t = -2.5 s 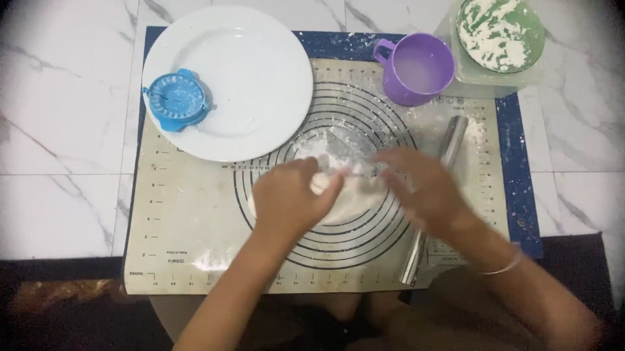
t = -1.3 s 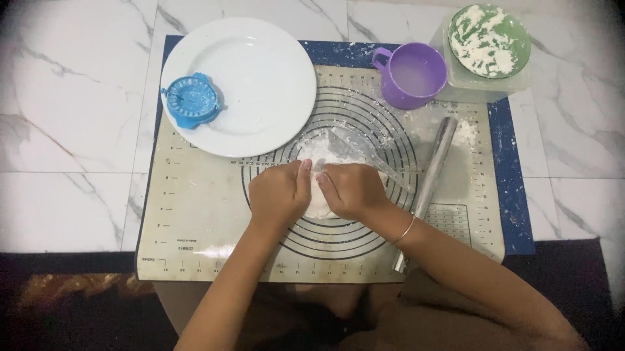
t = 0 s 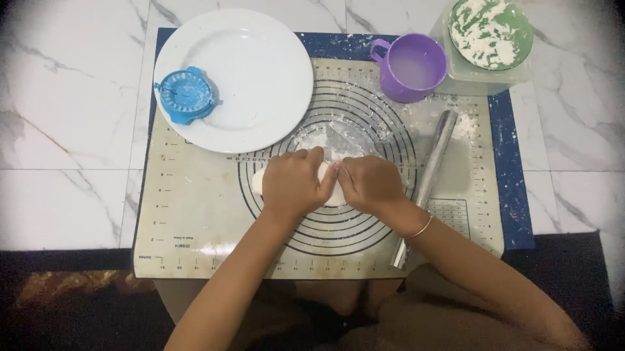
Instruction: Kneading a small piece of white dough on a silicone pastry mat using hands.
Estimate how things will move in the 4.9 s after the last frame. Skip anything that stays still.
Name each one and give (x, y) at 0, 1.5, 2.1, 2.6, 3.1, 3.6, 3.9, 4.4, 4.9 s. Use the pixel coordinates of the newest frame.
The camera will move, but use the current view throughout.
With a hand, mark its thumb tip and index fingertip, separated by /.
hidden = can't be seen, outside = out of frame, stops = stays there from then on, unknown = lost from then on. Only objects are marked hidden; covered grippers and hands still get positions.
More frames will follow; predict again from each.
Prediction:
white dough lump: (314, 184) (352, 190) (357, 203) (347, 187) (339, 175) (316, 194) (329, 194) (327, 183) (326, 183)
left hand: (336, 164)/(316, 166) (334, 170)/(332, 162) (329, 150)/(348, 164) (334, 144)/(347, 147) (359, 217)/(326, 154) (330, 228)/(300, 169) (356, 216)/(297, 163) (330, 160)/(312, 160) (314, 149)/(308, 159)
right hand: (339, 162)/(352, 183) (365, 181)/(352, 154) (390, 227)/(329, 155) (373, 172)/(336, 168) (330, 194)/(344, 140) (308, 234)/(320, 162) (342, 240)/(343, 165) (307, 216)/(341, 171) (309, 210)/(342, 178)

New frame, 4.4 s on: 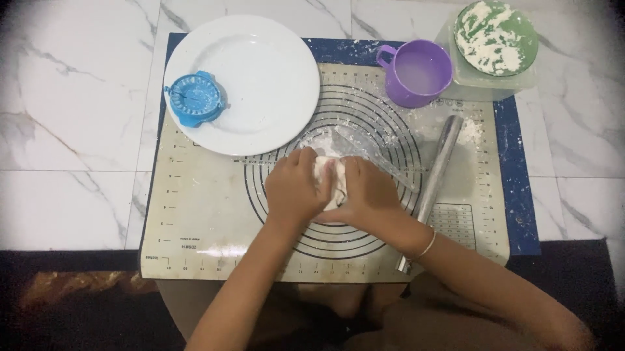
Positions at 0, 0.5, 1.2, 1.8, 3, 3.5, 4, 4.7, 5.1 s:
white dough lump: (330, 183) (329, 183) (325, 182) (332, 180) (328, 182) (331, 185) (333, 188) (331, 195) (324, 195)
left hand: (333, 161)/(315, 160) (318, 149)/(311, 159) (327, 166)/(310, 150) (358, 163)/(335, 148) (316, 210)/(299, 152) (324, 208)/(298, 162) (354, 227)/(302, 166) (350, 227)/(304, 163) (344, 224)/(301, 162)
right hand: (310, 215)/(343, 172) (312, 210)/(344, 178) (310, 210)/(344, 180) (381, 160)/(387, 148) (367, 214)/(365, 175) (353, 207)/(371, 187) (341, 204)/(362, 192) (348, 224)/(323, 160) (340, 230)/(312, 159)

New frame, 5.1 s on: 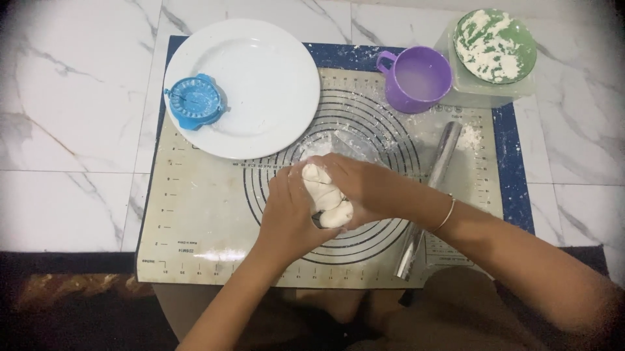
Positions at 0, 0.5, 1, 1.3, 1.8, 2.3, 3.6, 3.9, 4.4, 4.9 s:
left hand: (345, 225)/(303, 161) (327, 227)/(310, 170) (322, 219)/(308, 180) (321, 215)/(310, 185) (315, 214)/(307, 192) (323, 241)/(305, 178) (295, 223)/(304, 175) (302, 210)/(304, 177) (305, 206)/(305, 184) (303, 197)/(304, 168)
right hand: (340, 230)/(314, 158) (326, 231)/(314, 168) (324, 225)/(318, 175) (326, 220)/(322, 180) (324, 211)/(326, 183) (333, 211)/(325, 181) (338, 230)/(332, 160) (333, 222)/(332, 168) (333, 214)/(332, 170) (341, 196)/(333, 159)

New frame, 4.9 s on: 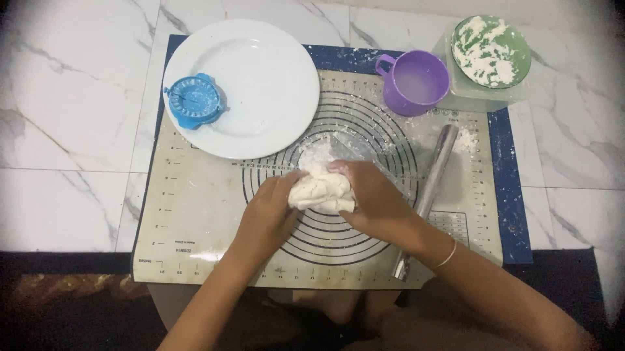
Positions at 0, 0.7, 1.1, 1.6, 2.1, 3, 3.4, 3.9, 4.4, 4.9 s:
white dough lump: (321, 190) (333, 203) (328, 198) (327, 198) (330, 197) (330, 191) (329, 189) (327, 187) (325, 190) (324, 184)
left hand: (300, 202)/(302, 173) (351, 252)/(336, 165) (354, 217)/(328, 177) (341, 188)/(324, 177) (330, 174)/(321, 179) (324, 166)/(319, 171) (369, 197)/(343, 171) (351, 166)/(340, 171) (356, 185)/(352, 163) (310, 163)/(312, 173)
right hand: (338, 201)/(330, 164) (329, 246)/(343, 166) (308, 230)/(323, 172) (318, 215)/(333, 181) (313, 215)/(332, 177) (320, 221)/(336, 175) (370, 160)/(371, 131) (366, 162)/(365, 147) (363, 168)/(361, 164) (314, 194)/(332, 168)

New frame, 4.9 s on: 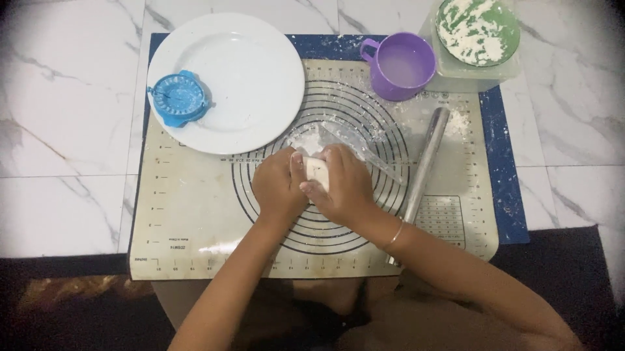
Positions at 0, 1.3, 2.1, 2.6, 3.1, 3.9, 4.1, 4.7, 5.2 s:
left hand: (297, 156)/(302, 166) (281, 155)/(298, 177) (214, 177)/(242, 148) (198, 176)/(232, 153) (190, 175)/(234, 154) (198, 180)/(241, 162) (241, 197)/(260, 176) (327, 177)/(308, 151) (311, 156)/(309, 168)
right hand: (300, 186)/(319, 159) (305, 168)/(320, 174) (281, 198)/(292, 157) (267, 207)/(280, 159) (267, 204)/(288, 174) (262, 203)/(272, 168) (270, 202)/(268, 170) (322, 170)/(316, 159) (319, 158)/(323, 169)

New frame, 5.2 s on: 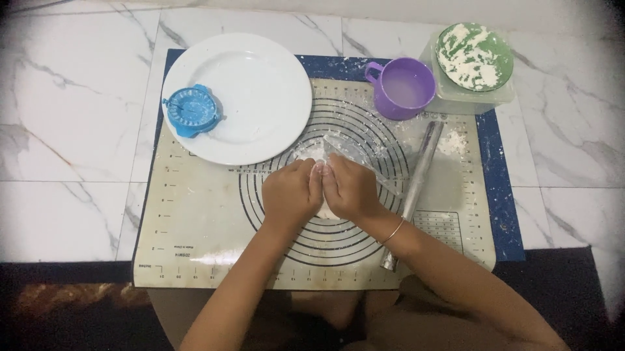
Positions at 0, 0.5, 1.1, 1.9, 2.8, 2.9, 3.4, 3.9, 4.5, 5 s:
white dough lump: (321, 193) (320, 193) (322, 194) (324, 188) (324, 187) (325, 188) (325, 188) (324, 188) (324, 187) (325, 169)
left hand: (318, 165)/(315, 177) (311, 160)/(312, 182) (336, 246)/(315, 164) (330, 211)/(323, 159) (327, 203)/(320, 163) (327, 201)/(319, 163) (326, 199)/(322, 165) (326, 198)/(320, 166) (321, 203)/(322, 163) (318, 184)/(311, 147)
right hand: (325, 167)/(329, 178) (323, 162)/(328, 181) (324, 194)/(325, 163) (322, 222)/(329, 156) (319, 204)/(333, 168) (319, 203)/(334, 169) (322, 197)/(337, 171) (322, 198)/(338, 172) (326, 206)/(333, 167) (332, 184)/(328, 144)

